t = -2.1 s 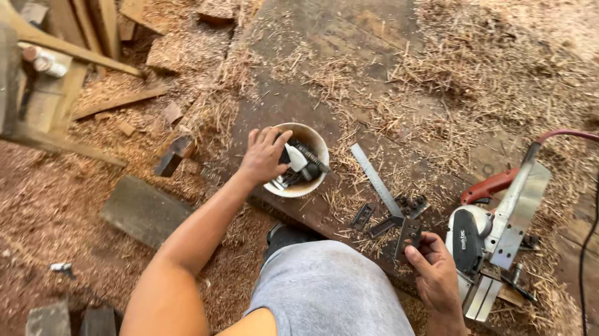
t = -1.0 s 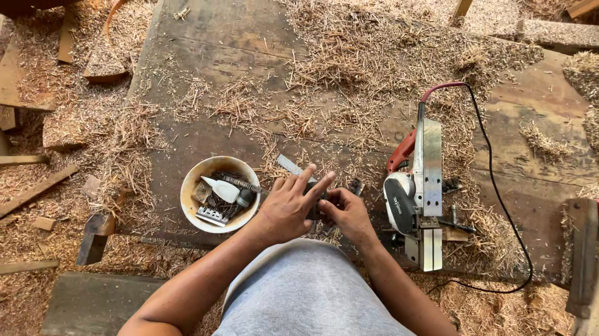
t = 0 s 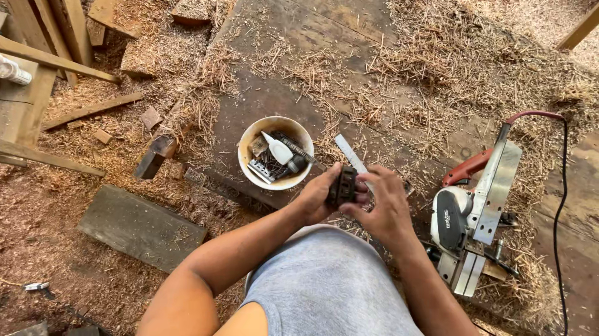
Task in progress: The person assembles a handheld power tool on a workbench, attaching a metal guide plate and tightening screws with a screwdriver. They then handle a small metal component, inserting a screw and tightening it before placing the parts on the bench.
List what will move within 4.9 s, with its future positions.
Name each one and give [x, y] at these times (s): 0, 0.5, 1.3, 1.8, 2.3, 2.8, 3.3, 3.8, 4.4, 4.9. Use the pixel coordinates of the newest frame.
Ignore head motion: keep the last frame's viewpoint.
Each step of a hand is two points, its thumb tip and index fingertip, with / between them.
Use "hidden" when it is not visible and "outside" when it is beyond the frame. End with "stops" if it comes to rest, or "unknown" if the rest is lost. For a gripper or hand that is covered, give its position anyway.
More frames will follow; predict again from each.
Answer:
dark rectangular blade-setting block: [341, 187] [312, 204] [258, 213] [263, 207] [352, 194] [371, 198] [361, 215] [350, 241] [345, 259] [355, 264]
dark metal guide plate with holes: [348, 185] [319, 205] [263, 212] [268, 207] hidden hidden hidden hidden hidden hidden
stubby green and black screwdriver: [295, 164] [295, 164] [293, 156] [328, 184] [380, 232] [391, 242] [390, 249] [391, 264] [380, 290] [386, 301]
left hand: [332, 164]/[353, 176] [310, 173]/[329, 185] [243, 185]/[270, 199] [253, 176]/[275, 193] [354, 171]/[366, 184] [376, 202]/[383, 199] [372, 234]/[378, 215] [361, 257]/[364, 235] [358, 275]/[362, 256] [366, 280]/[371, 264]
right hand: [343, 208]/[362, 176] [319, 226]/[323, 198] [299, 162]/[293, 159] [327, 196]/[323, 181] [388, 225]/[369, 210] [407, 233]/[381, 218] [398, 243]/[370, 233] [384, 262]/[358, 261] [377, 292]/[360, 282] [385, 297]/[371, 288]

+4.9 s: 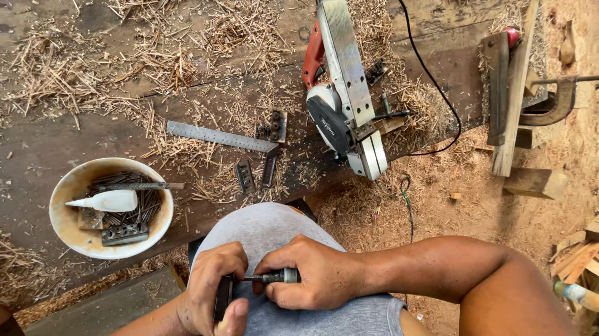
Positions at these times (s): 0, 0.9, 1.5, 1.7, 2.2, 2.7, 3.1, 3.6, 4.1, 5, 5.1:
dark rectangular blade-setting block: [224, 297] [186, 219] [197, 220] [197, 219] [199, 223] [187, 221] [177, 224] [185, 231] [178, 236] [182, 248] [183, 248]
dark metal guide plate with holes: hidden hidden hidden hidden hidden hidden [181, 219] hidden hidden [186, 241] [187, 242]
stubby green and black screwdriver: [283, 276] [236, 211] [207, 179] [204, 164] [191, 192] [206, 187] [230, 197] [238, 193] [242, 202] [249, 221] [249, 222]
left hand: [244, 301]/[241, 273] [202, 222]/[194, 202] [162, 192]/[182, 197] [161, 192]/[175, 201] [156, 201]/[178, 204] [155, 198]/[179, 202] [146, 202]/[170, 204] [157, 208]/[175, 203] [167, 226]/[183, 210] [153, 236]/[180, 219] [154, 234]/[181, 219]
right hand: [271, 295]/[258, 291] [226, 231]/[213, 205] [191, 171]/[193, 163] [194, 172]/[186, 154] [181, 212]/[149, 187] [202, 208]/[191, 185] [220, 216]/[211, 198] [220, 204]/[218, 202] [227, 214]/[221, 208] [239, 240]/[227, 224] [240, 240]/[226, 225]

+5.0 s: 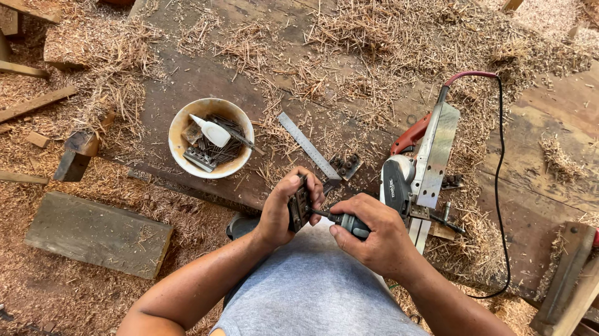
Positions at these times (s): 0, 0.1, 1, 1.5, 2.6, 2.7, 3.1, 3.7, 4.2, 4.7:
dark rectangular blade-setting block: [299, 203] [298, 204] [299, 203] [304, 236] [313, 248] [313, 248] [312, 247] [320, 237] stops
dark metal guide plate with holes: [304, 202] [303, 203] hidden hidden hidden hidden hidden [325, 236] [320, 237] [320, 238]
stubby green and black screwdriver: [351, 224] [350, 224] [351, 228] [345, 254] [347, 264] [347, 265] [347, 264] [356, 261] [345, 254] [346, 253]
left hand: [296, 180]/[309, 186] [296, 180]/[309, 187] [307, 209]/[315, 201] [313, 255]/[321, 228] [324, 260]/[324, 243] [323, 261]/[323, 244] [323, 260]/[322, 244] [321, 217]/[325, 222] [314, 213]/[321, 220] [321, 218]/[324, 222]
right hand: [335, 231]/[333, 214] [334, 231]/[333, 214] [334, 228]/[327, 216] [331, 261]/[321, 257] [338, 269]/[328, 266] [338, 269]/[328, 266] [339, 271]/[329, 265] [351, 268]/[351, 257] [345, 266]/[347, 257] [342, 267]/[342, 251]

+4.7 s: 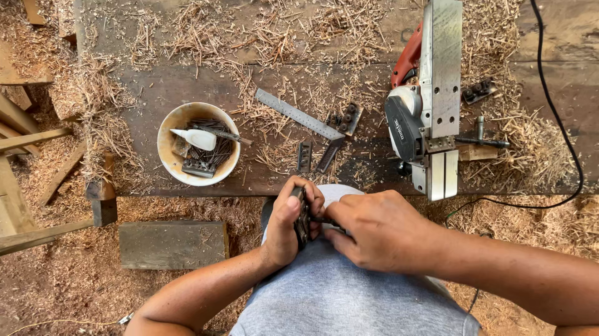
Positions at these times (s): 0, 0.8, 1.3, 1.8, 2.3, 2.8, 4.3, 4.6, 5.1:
dark rectangular blade-setting block: [300, 217] [306, 230] [305, 228] [310, 222] [300, 218] [293, 219] [288, 217] [286, 216] [286, 211]
dark metal guide plate with holes: [304, 217] hidden hidden hidden [305, 215] [298, 217] [293, 214] [291, 213] [290, 208]
stubby green and black screwdriver: [337, 223] [355, 235] [354, 242] [333, 222] [345, 215] [335, 209] [328, 212] [332, 205] [322, 201]
left hand: [294, 200]/[309, 196] [303, 213]/[318, 213] [308, 218]/[319, 214] [309, 195]/[318, 202] [288, 184]/[308, 197] [276, 184]/[299, 196] [272, 182]/[295, 196] [270, 180]/[293, 195] [268, 175]/[291, 189]
right hand: [333, 241]/[334, 221] [339, 250]/[328, 239] [339, 250]/[326, 236] [343, 237]/[338, 224] [327, 214]/[326, 197] [309, 238]/[306, 176] [310, 240]/[294, 181] [320, 219]/[315, 171] [305, 237]/[296, 169]

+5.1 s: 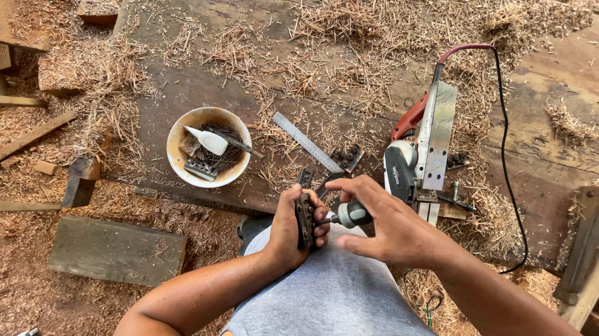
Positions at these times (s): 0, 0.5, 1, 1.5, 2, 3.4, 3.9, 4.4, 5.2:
dark rectangular blade-setting block: [304, 221] [306, 218] [305, 212] [287, 181] [327, 108] [318, 173] [316, 169] [315, 175] [314, 185]
dark metal guide plate with holes: [309, 219] [311, 216] [309, 210] hidden hidden [338, 161] [334, 159] [343, 130] [338, 171]
stubby green and black screwdriver: [353, 214] [358, 211] [371, 204] [361, 204] [376, 208] hidden hidden hidden hidden
left hand: [296, 184]/[313, 202] [299, 182]/[316, 200] [299, 176]/[317, 196] [287, 153]/[291, 165] [337, 106]/[324, 112] [318, 146]/[334, 157] [318, 149]/[330, 152] unknown
right hand: [335, 241]/[330, 182] [342, 219]/[342, 177] [362, 224]/[355, 201] [364, 183]/[356, 194] [380, 189]/[370, 199] [331, 163]/[335, 164] [332, 164]/[331, 153] [347, 142]/[349, 135] [330, 178]/[329, 172]

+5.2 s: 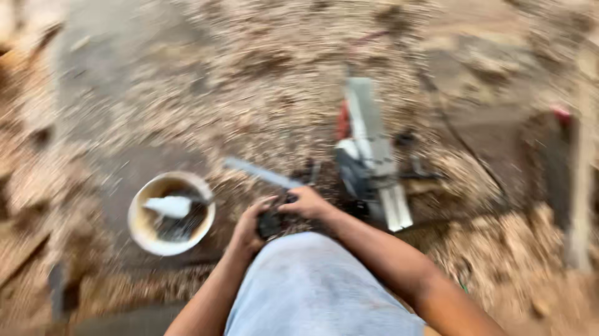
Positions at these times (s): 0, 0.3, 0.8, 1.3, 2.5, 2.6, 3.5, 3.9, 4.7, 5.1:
dark rectangular blade-setting block: [270, 222] [237, 249] [220, 256] [227, 245] [241, 243] [239, 243] [234, 245] [224, 242] [260, 212] [250, 233]
dark metal guide plate with holes: [287, 199] [268, 199] [237, 196] [299, 215] [312, 215] [313, 213] [315, 211] [312, 210] [310, 189] hidden
narrow dark planer blade: hidden [258, 215] [237, 208] [237, 208] [237, 208] [237, 208] [237, 208] [237, 208] [237, 208] hidden
left hand: [267, 204]/[278, 195] [230, 237]/[235, 223] [219, 249]/[218, 234] [229, 241]/[226, 227] [243, 238]/[241, 219] [241, 239]/[238, 221] [236, 242]/[229, 227] [236, 245]/[227, 226] [268, 216]/[261, 196] [261, 232]/[249, 217]
right hand: [281, 209]/[280, 203] [262, 208]/[265, 206] [234, 203]/[234, 191] [291, 223]/[291, 215] [306, 222]/[305, 214] [306, 222]/[304, 214] [310, 217]/[310, 210] [308, 217]/[306, 209] [307, 194]/[305, 191] [283, 208]/[284, 192]

